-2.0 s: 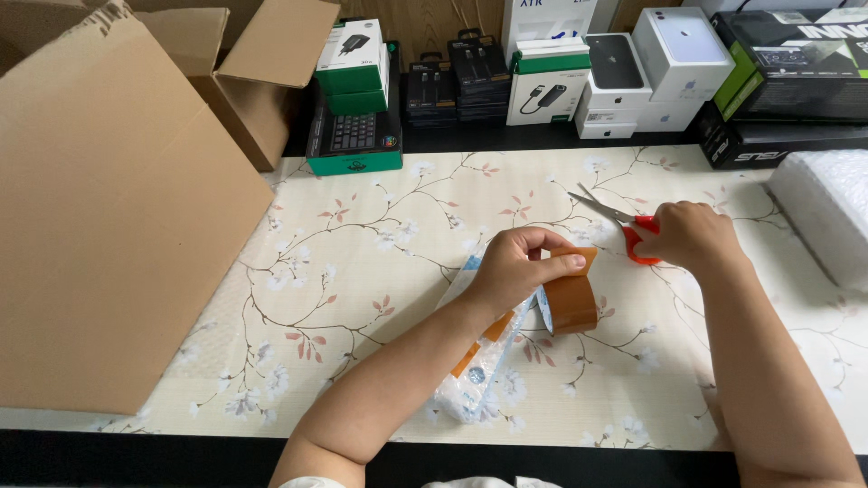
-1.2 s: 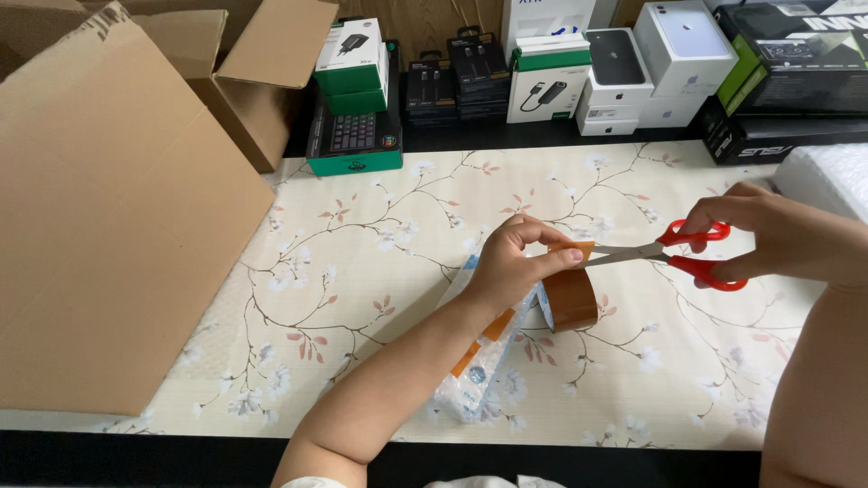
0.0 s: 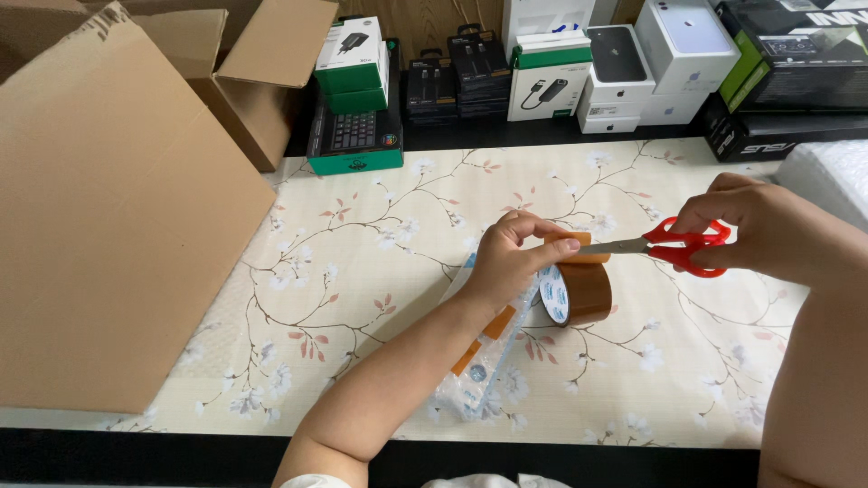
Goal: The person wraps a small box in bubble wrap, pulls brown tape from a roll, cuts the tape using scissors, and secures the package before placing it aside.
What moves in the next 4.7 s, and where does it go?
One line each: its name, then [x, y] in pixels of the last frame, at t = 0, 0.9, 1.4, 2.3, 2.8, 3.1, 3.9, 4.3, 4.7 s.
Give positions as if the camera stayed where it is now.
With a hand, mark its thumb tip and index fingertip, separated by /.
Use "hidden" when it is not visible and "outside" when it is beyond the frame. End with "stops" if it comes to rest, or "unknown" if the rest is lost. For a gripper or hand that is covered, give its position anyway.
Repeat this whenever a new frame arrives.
red-handled scissors: [654, 245] [646, 206] [626, 210] [633, 212] stops
brown tape roll: [575, 291] [569, 287] [569, 287] [574, 200] stops
bubble-wrapped blue and white box: [479, 344] [479, 344] [479, 344] [481, 334] [472, 324] [451, 288] [430, 346] [444, 340] [461, 341]
cut piece of brown tape: [570, 239] [457, 257] [445, 259] [462, 268] [452, 272] [432, 309] [424, 280] [423, 302] [434, 317]
left hand: [578, 244]/[574, 240] [467, 263]/[448, 229] [452, 263]/[447, 235] [469, 266]/[476, 268] [469, 271]/[464, 254] [439, 304]/[438, 222] [428, 290]/[494, 268] [420, 309]/[502, 296] [426, 324]/[507, 299]
right hand: [695, 263]/[680, 246] [650, 230]/[670, 228] [624, 231]/[645, 226] [576, 234]/[577, 218] [523, 292]/[540, 282] [531, 268]/[544, 207] [535, 324]/[537, 307] [550, 298]/[533, 296] [538, 298]/[549, 286]

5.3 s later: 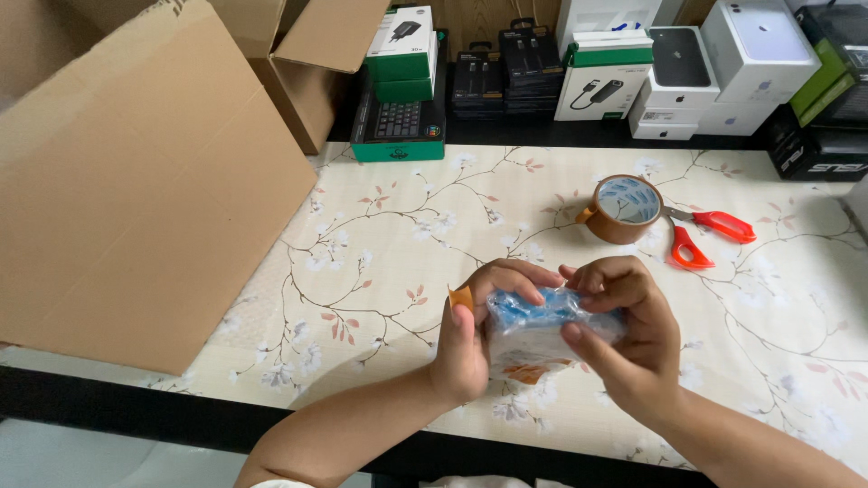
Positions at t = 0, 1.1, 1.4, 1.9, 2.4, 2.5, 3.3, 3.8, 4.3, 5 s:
bubble-wrapped blue and white box: [542, 329] [541, 316] [541, 318] [541, 315] [544, 313] [543, 313] [546, 327] [535, 338] [558, 345] [556, 326]
cut piece of brown tape: [461, 298] hidden hidden [533, 334] [544, 339] [544, 339] [612, 310] [570, 365] [644, 316] [615, 288]
left hand: [453, 307]/[534, 308] [484, 304]/[541, 281] [484, 304]/[531, 285] [542, 364]/[557, 275] [567, 354]/[550, 286] [571, 347]/[549, 288] [542, 303]/[550, 286] [548, 321]/[535, 299] [558, 340]/[536, 318] [570, 321]/[540, 311]
right hand: [568, 334]/[589, 315] [555, 297]/[572, 291] [562, 291]/[567, 276] [554, 300]/[606, 278] [574, 383]/[572, 342] [578, 356]/[576, 349] [646, 300]/[599, 290] [611, 372]/[583, 327] [709, 328]/[703, 299] [625, 312]/[635, 306]

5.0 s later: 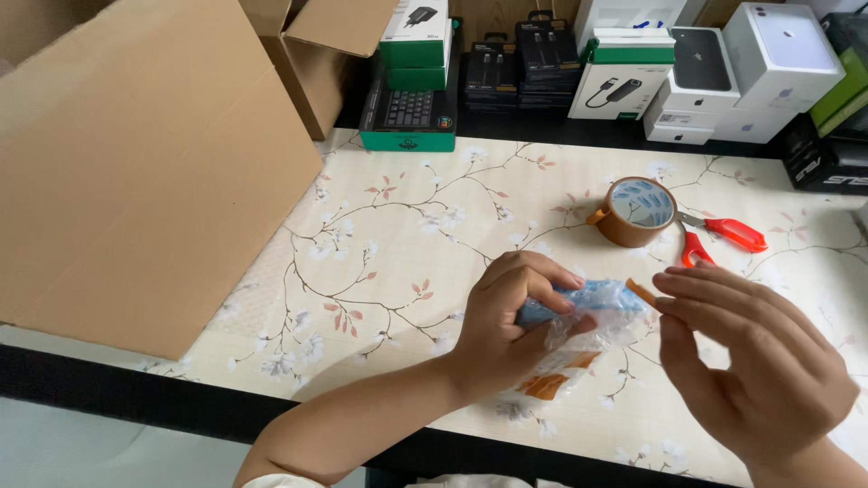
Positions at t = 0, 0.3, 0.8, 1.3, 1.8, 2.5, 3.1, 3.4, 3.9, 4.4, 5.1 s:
bubble-wrapped blue and white box: [578, 329] [563, 325] [563, 313] [562, 320] [566, 336] [587, 352] [581, 390] [604, 380] [605, 349] [606, 328] [600, 398]
cut piece of brown tape: [643, 293] [604, 310] [578, 361] [580, 432] [613, 400] [662, 474] [752, 417] [807, 382] [762, 412] [721, 440] [711, 479]
left hand: [593, 325]/[562, 313] [577, 294]/[551, 290] [589, 337]/[541, 259] [543, 292]/[541, 241] [578, 359]/[531, 240] [596, 393]/[580, 320] [595, 446]/[574, 376] [580, 382]/[600, 377] [600, 361]/[586, 305] [611, 314]/[602, 302] [615, 360]/[616, 356]
right hand: [653, 318]/[663, 313] [646, 318]/[625, 286] [612, 366]/[621, 316] [625, 445]/[600, 351] [661, 396]/[634, 327] [710, 477]/[592, 358] outside/[677, 416] [815, 381]/[711, 305] outside/[783, 426] outside/[682, 377] [641, 477]/[632, 447]

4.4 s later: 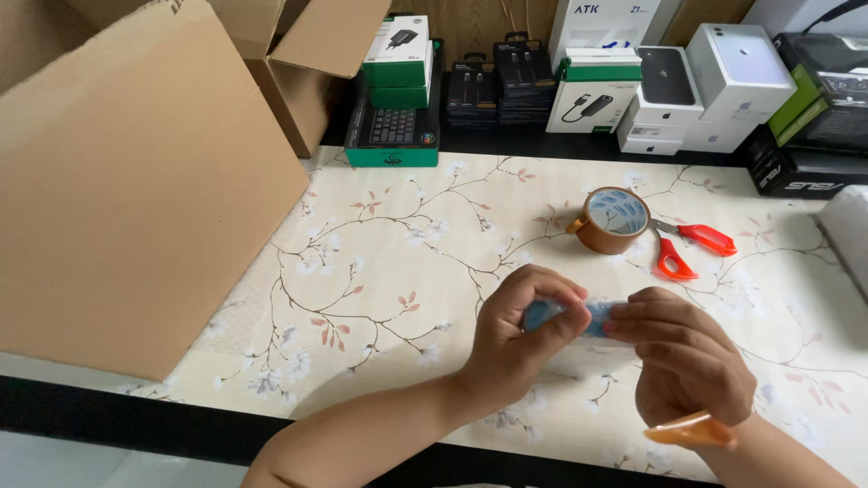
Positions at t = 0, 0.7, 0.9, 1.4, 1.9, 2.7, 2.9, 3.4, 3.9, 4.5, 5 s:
bubble-wrapped blue and white box: [580, 329] [578, 398] [563, 393] [610, 421] [607, 428] [572, 437] [559, 442] [543, 442] [553, 447] [562, 449] [567, 441]
cut piece of brown tape: [689, 431] [682, 470] [680, 481] [686, 364] outside [587, 415] [579, 418] [558, 439] [571, 451] [578, 463] [588, 455]
left hand: [585, 316]/[577, 305] [591, 361]/[592, 356] [588, 348]/[575, 359] [618, 355]/[651, 340] [626, 375]/[626, 385] [605, 358]/[622, 374] [602, 376]/[626, 382] [608, 388]/[627, 412] [612, 400]/[643, 412] [618, 400]/[650, 399] [623, 377]/[667, 384]
right hand: [736, 484]/[652, 373] [620, 474]/[609, 444] outside/[605, 427] [704, 399]/[707, 379] outside/[634, 455] [601, 424]/[603, 423] [602, 431]/[596, 426] [602, 439]/[554, 437] [581, 431]/[582, 454] [589, 452]/[583, 462] [605, 446]/[592, 456]

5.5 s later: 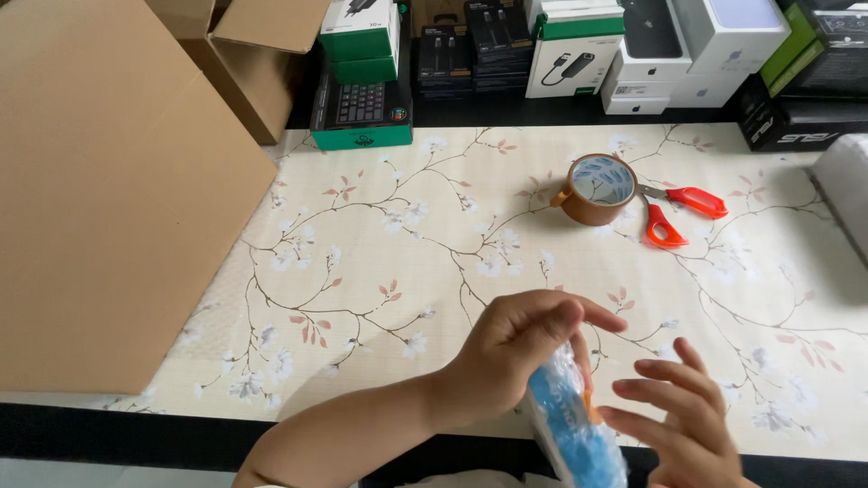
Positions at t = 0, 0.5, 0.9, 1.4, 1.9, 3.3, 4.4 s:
bubble-wrapped blue and white box: [572, 420] [565, 331] [564, 330] [538, 316] [546, 281] [529, 229] [554, 240]
cut piece of brown tape: [590, 407] [586, 322] [593, 323] [576, 269] [560, 221] [539, 229] hidden
left hand: [594, 324]/[637, 345] [565, 357]/[582, 261] [578, 374]/[581, 303] [559, 325]/[561, 273] [538, 275]/[533, 229] [526, 273]/[542, 247] [499, 224]/[491, 228]
right hand: outside/[591, 425] [594, 366]/[596, 335] [613, 359]/[600, 340] [595, 317]/[575, 284] [605, 243]/[588, 173] [624, 210]/[543, 199] [632, 185]/[623, 158]

